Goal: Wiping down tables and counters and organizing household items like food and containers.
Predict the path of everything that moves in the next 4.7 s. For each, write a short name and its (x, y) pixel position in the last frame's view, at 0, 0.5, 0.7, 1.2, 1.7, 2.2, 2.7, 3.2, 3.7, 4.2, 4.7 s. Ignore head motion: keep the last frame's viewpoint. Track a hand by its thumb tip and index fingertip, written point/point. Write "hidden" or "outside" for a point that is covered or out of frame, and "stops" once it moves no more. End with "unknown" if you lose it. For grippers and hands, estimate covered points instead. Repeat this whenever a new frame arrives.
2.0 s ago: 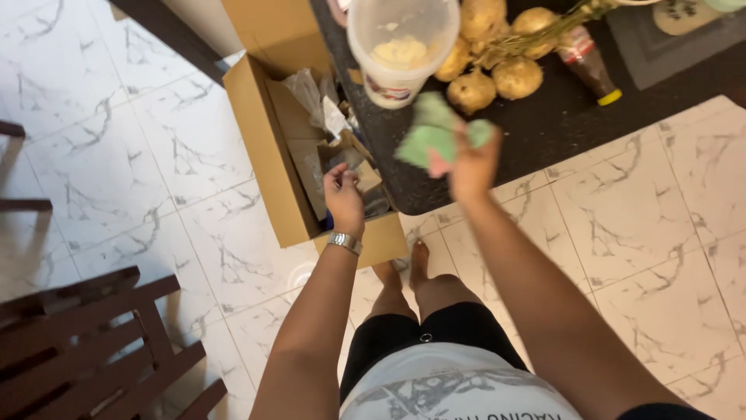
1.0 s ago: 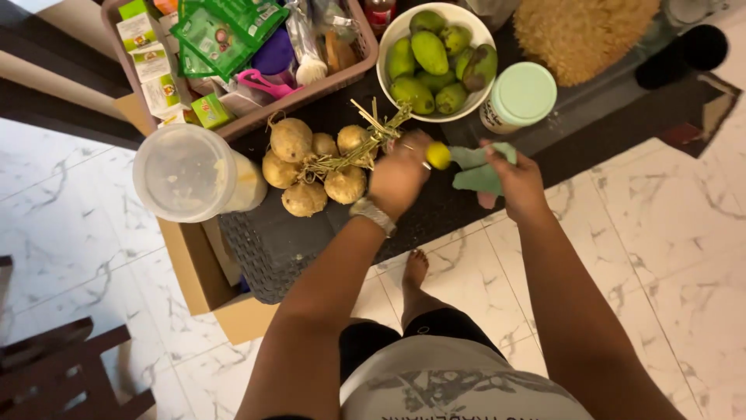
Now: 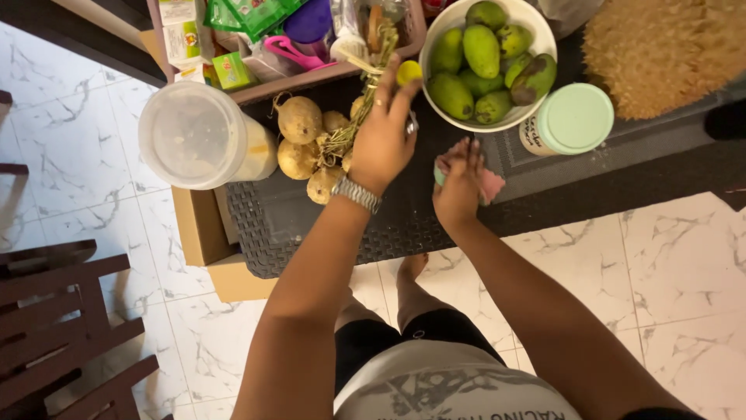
green and pink cleaning cloth: (471, 177) (422, 151) (441, 154) (423, 181) (259, 225) (288, 199) (244, 210) (266, 214) (502, 224) (477, 195) (483, 203)
dark sauce bottle with yellow cap: (407, 84) (405, 96) (405, 96) (405, 96) (405, 96) (405, 96) (405, 96) (405, 96) (405, 96) (438, 135) (425, 143)
small silver foil wrapper: (410, 126) (383, 177) (381, 182) (334, 219) (273, 234) (226, 246) (211, 229) (209, 151) (199, 137) stops
left hand: (405, 127)/(419, 80) (382, 172)/(378, 164) (378, 179)/(370, 174) (329, 219)/(327, 214) (210, 259)/(212, 249) (215, 252)/(214, 244) (201, 248)/(194, 222) (188, 182)/(131, 133) (469, 186)/(486, 177) (465, 159)/(476, 144) (459, 167)/(463, 163)
right hand: (443, 178)/(456, 148) (426, 157)/(430, 138) (439, 174)/(446, 163) (404, 194)/(397, 168) (250, 228)/(240, 207) (266, 190)/(263, 182) (246, 211)/(251, 201) (272, 207)/(275, 196) (541, 199)/(534, 199) (496, 172)/(495, 168) (515, 183)/(510, 185)

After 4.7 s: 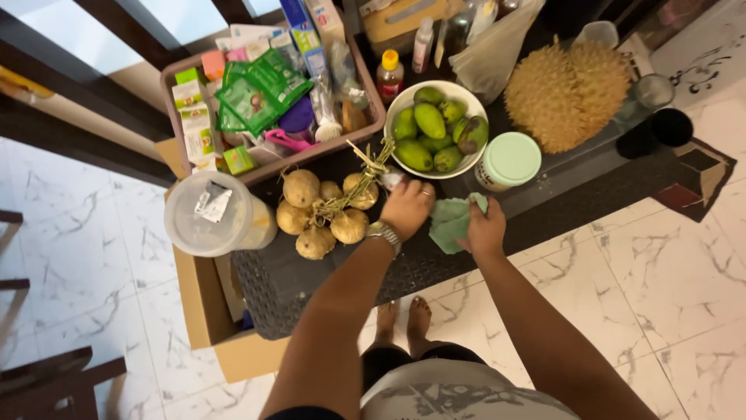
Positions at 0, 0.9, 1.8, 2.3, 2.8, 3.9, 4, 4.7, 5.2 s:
green and pink cleaning cloth: (452, 223) (455, 215) (565, 183) (469, 86) (446, 77) (483, 71) (496, 76) (521, 91) (545, 78)
dark sauce bottle with yellow cap: (397, 184) (348, 120) (379, 142) stops
left hand: (429, 200)/(431, 196) (367, 135)/(367, 117) (458, 129)/(453, 123) (403, 51)/(401, 45) (383, 42)/(383, 54) (402, 53)/(401, 33) (404, 67)/(402, 54) (416, 78)/(416, 82) (495, 63)/(499, 42)
right hand: (473, 201)/(470, 205) (487, 195)/(486, 196) (529, 168)/(549, 159) (469, 61)/(475, 58) (445, 55)/(451, 54) (477, 45)/(489, 49) (483, 54)/(497, 58) (524, 62)/(533, 68) (549, 64)/(548, 53)

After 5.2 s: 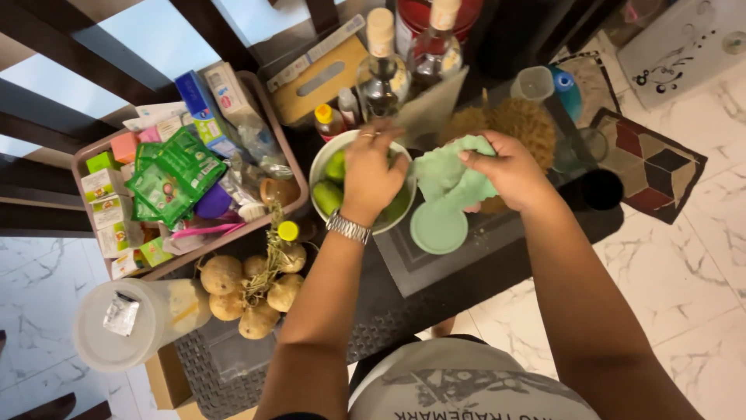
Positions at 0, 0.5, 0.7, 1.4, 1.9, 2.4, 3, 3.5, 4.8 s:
green and pink cleaning cloth: (452, 175) (571, 212) (602, 249) (597, 260) outside outside outside outside outside
black tumbler: (592, 190) (592, 190) (592, 190) (631, 210) outside outside outside outside hidden
clear drinking glass: (583, 148) (583, 148) (592, 152) (623, 167) outside outside outside outside outside
left hand: (403, 153)/(405, 129) (548, 196)/(539, 184) (590, 190)/(589, 167) (615, 184)/(604, 190) outside outside outside outside outside
right hand: (453, 162)/(454, 146) (587, 198)/(583, 185) (618, 214)/(615, 207) (605, 220)/(640, 201) outside outside outside outside unknown

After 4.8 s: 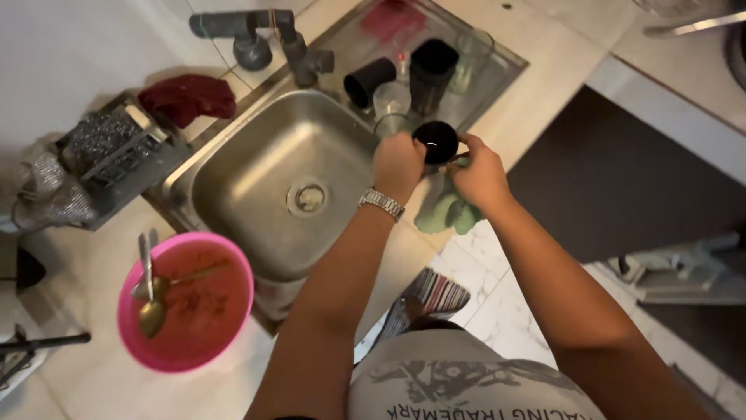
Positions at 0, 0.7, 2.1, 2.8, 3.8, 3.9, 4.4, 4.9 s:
green and pink cleaning cloth: (449, 212) (454, 176) outside hidden hidden hidden hidden hidden
black tumbler: (436, 144) (458, 106) hidden hidden hidden hidden hidden hidden
clear drinking glass: (393, 128) (415, 119) hidden hidden hidden hidden hidden hidden
left hand: (416, 140)/(409, 153) (427, 153)/(426, 149) outside unknown
right hand: (447, 165)/(457, 135) (427, 151)/(419, 143) outside unknown

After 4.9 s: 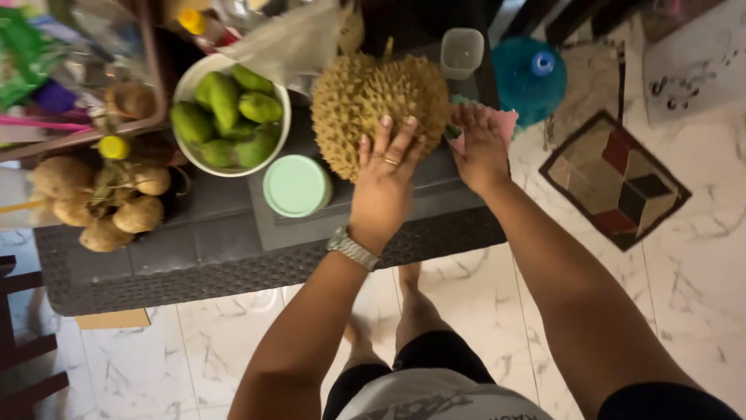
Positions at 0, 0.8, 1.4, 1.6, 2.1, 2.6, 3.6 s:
green and pink cleaning cloth: (484, 126) (462, 166) (477, 157) (424, 186) (208, 252) (253, 222) (148, 248)
left hand: (406, 168)/(424, 137) (444, 264)/(438, 233) (386, 266)/(394, 253) (358, 275)/(364, 260) (214, 316)/(217, 303) (194, 315)/(194, 303) (124, 296)/(116, 280)
right hand: (447, 147)/(459, 115) (425, 168)/(432, 145) (470, 158)/(471, 167) (414, 192)/(421, 198) (200, 260)/(205, 251) (242, 224)/(242, 207) (139, 250)/(138, 236)

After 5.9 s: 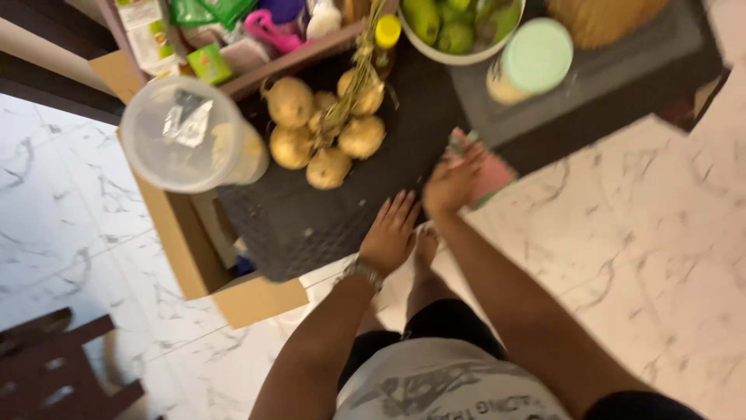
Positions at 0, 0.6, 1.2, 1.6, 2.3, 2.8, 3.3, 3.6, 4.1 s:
green and pink cleaning cloth: (480, 170) (421, 76) (386, 196) (181, 256) (222, 242) (158, 262) (48, 409) outside outside
left hand: (417, 230)/(423, 201) (413, 223)/(416, 201) (316, 265)/(317, 244) (215, 318)/(209, 301) (215, 315)/(214, 302) (142, 360)/(143, 353) outside/(3, 410) outside outside
right hand: (447, 151)/(479, 143) (386, 89)/(391, 71) (348, 200)/(352, 183) (206, 246)/(210, 256) (189, 253)/(213, 236) (131, 248)/(151, 243) (1, 364)/(23, 378) outside outside

